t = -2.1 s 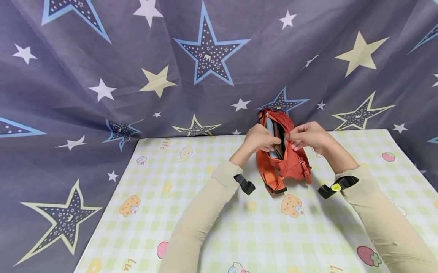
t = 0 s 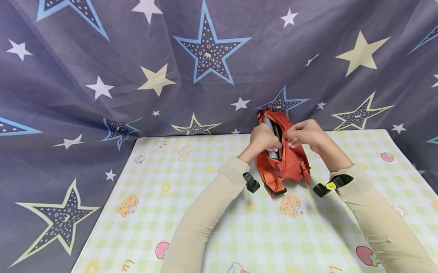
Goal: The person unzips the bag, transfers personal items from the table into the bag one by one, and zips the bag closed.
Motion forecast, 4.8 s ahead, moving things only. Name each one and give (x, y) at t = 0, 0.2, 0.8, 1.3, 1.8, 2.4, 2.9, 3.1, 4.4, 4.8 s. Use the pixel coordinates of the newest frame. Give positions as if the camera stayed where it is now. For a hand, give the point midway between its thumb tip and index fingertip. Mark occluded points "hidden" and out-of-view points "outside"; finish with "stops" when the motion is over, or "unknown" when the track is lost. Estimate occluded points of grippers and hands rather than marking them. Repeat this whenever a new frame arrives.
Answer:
orange-red waist bag: (285, 155) (285, 155) (284, 155) (282, 154) (282, 154) (280, 153) (282, 152) (280, 150) (250, 144) (250, 144)
left hand: (272, 146) (272, 146) (266, 145) (268, 161) (275, 175) (276, 173) (275, 166) (270, 162) (209, 131) (213, 132)
right hand: (278, 135) (278, 135) (276, 137) (274, 133) (266, 115) (263, 116) (274, 114) (280, 111) (276, 131) (278, 132)

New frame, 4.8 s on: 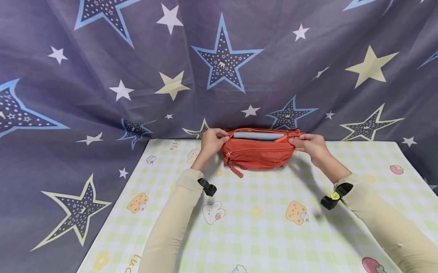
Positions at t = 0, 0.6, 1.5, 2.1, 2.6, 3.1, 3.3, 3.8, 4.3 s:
left hand: (223, 136) (225, 129) (227, 134) (226, 136) (222, 126) (224, 134) (224, 134) (229, 129) (271, 123)
right hand: (286, 139) (288, 134) (290, 135) (286, 131) (291, 129) (288, 137) stops

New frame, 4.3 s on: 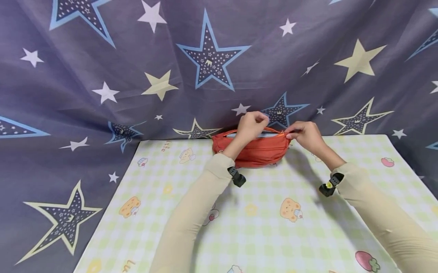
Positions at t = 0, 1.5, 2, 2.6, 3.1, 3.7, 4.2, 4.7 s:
left hand: (262, 121) (279, 127) (270, 136) (270, 131) (271, 127) (269, 131) (261, 132) (258, 136)

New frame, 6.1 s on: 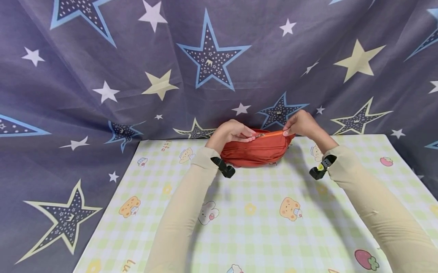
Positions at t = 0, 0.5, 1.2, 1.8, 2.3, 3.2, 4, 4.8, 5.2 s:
left hand: (248, 135) (246, 135) (228, 132) (218, 133) (210, 135) (205, 137) (208, 139) (208, 141) (209, 144)
right hand: (277, 133) (277, 133) (277, 131) (277, 132) (277, 133) (278, 132) (278, 133) (282, 132) (286, 137)

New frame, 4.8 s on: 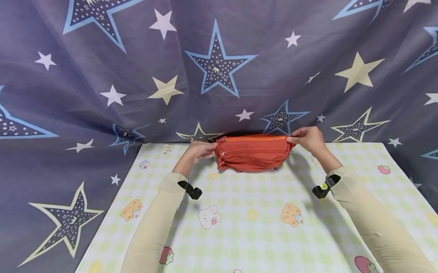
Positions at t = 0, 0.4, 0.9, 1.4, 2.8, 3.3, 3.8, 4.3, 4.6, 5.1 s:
orange-red waist bag: (254, 153) (254, 153) (255, 153) (254, 153) (246, 138) (241, 142) (237, 146) (236, 147) (235, 147) hidden
left hand: (211, 145) (212, 149) (212, 149) (216, 146) (207, 128) (201, 131) (199, 135) stops
right hand: (284, 138) (287, 143) (285, 141) (285, 139) (276, 130) (269, 134) (273, 129) (265, 137) (262, 137) unknown

